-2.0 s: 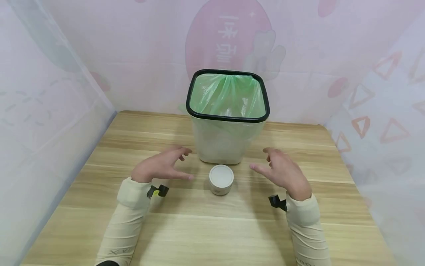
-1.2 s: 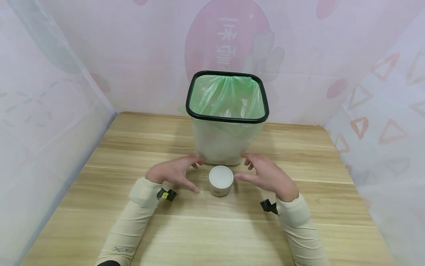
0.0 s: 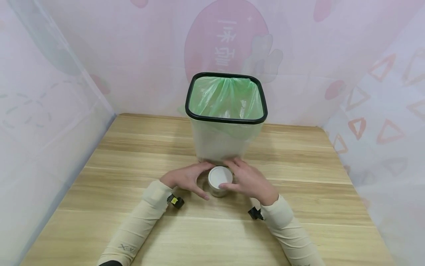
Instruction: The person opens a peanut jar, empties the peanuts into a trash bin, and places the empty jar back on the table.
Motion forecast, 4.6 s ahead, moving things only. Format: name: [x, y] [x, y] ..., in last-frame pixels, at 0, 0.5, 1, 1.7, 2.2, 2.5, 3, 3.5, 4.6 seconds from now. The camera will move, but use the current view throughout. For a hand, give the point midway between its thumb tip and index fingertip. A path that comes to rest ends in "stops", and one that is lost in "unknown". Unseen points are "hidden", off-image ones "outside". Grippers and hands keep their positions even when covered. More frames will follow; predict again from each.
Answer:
left hand: [210, 182] [214, 184] [216, 184] [217, 183] [218, 183] [218, 182] [219, 182] stops
right hand: [215, 174] [213, 177] [213, 180] [213, 182] stops

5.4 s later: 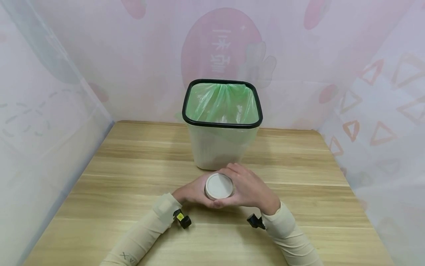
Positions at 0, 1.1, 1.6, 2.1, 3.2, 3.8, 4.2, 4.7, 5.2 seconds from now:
clear plastic peanut jar: [216, 199] [217, 204] [218, 207] stops
left hand: [220, 190] [218, 197] [218, 198] stops

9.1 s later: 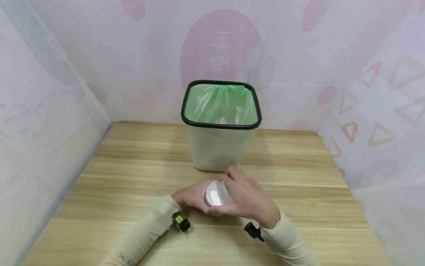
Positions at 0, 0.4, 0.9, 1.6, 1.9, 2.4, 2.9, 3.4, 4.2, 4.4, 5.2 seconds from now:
clear plastic peanut jar: [216, 207] [216, 207] [216, 208] [215, 209] [215, 208] [214, 209] [214, 210] [214, 208] [211, 195] [210, 193] [206, 188]
round white jar lid: [219, 194] [219, 195] [219, 195] [219, 196] [219, 196] [220, 198] [221, 199] [223, 197] [232, 185] [234, 183] [234, 182]
left hand: [219, 199] [218, 200] [218, 202] [219, 202] [219, 202] [218, 204] [218, 206] [217, 204] [211, 197] [211, 195] [207, 191]
right hand: [208, 196] [208, 196] [209, 198] [209, 197] [209, 197] [210, 198] [211, 200] [213, 198] [223, 186] [224, 184] [224, 182]

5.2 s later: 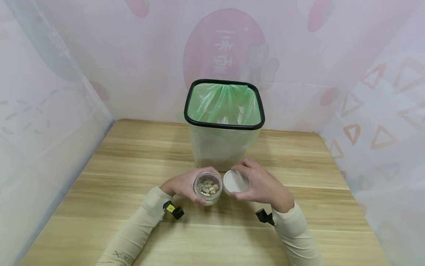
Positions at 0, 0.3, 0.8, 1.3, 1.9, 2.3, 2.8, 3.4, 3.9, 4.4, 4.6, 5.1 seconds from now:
clear plastic peanut jar: [208, 188] [207, 187] [206, 187] [206, 187] [205, 186] [205, 186] [205, 186] [205, 185] [201, 180] [195, 177] [192, 176] [183, 170]
round white jar lid: [236, 183] [235, 183] [235, 184] [234, 186] [230, 190] stops
right hand: [226, 183] [225, 183] [226, 183] [224, 186] [221, 190] [220, 191] [220, 193] [221, 195] [219, 189] [227, 185] [232, 182] [243, 173]

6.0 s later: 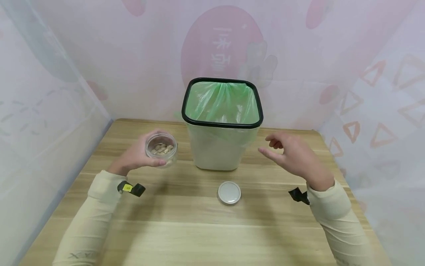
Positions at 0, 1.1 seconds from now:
clear plastic peanut jar: [162, 150] [155, 127]
left hand: [165, 150] [159, 125]
right hand: [257, 147] [260, 114]

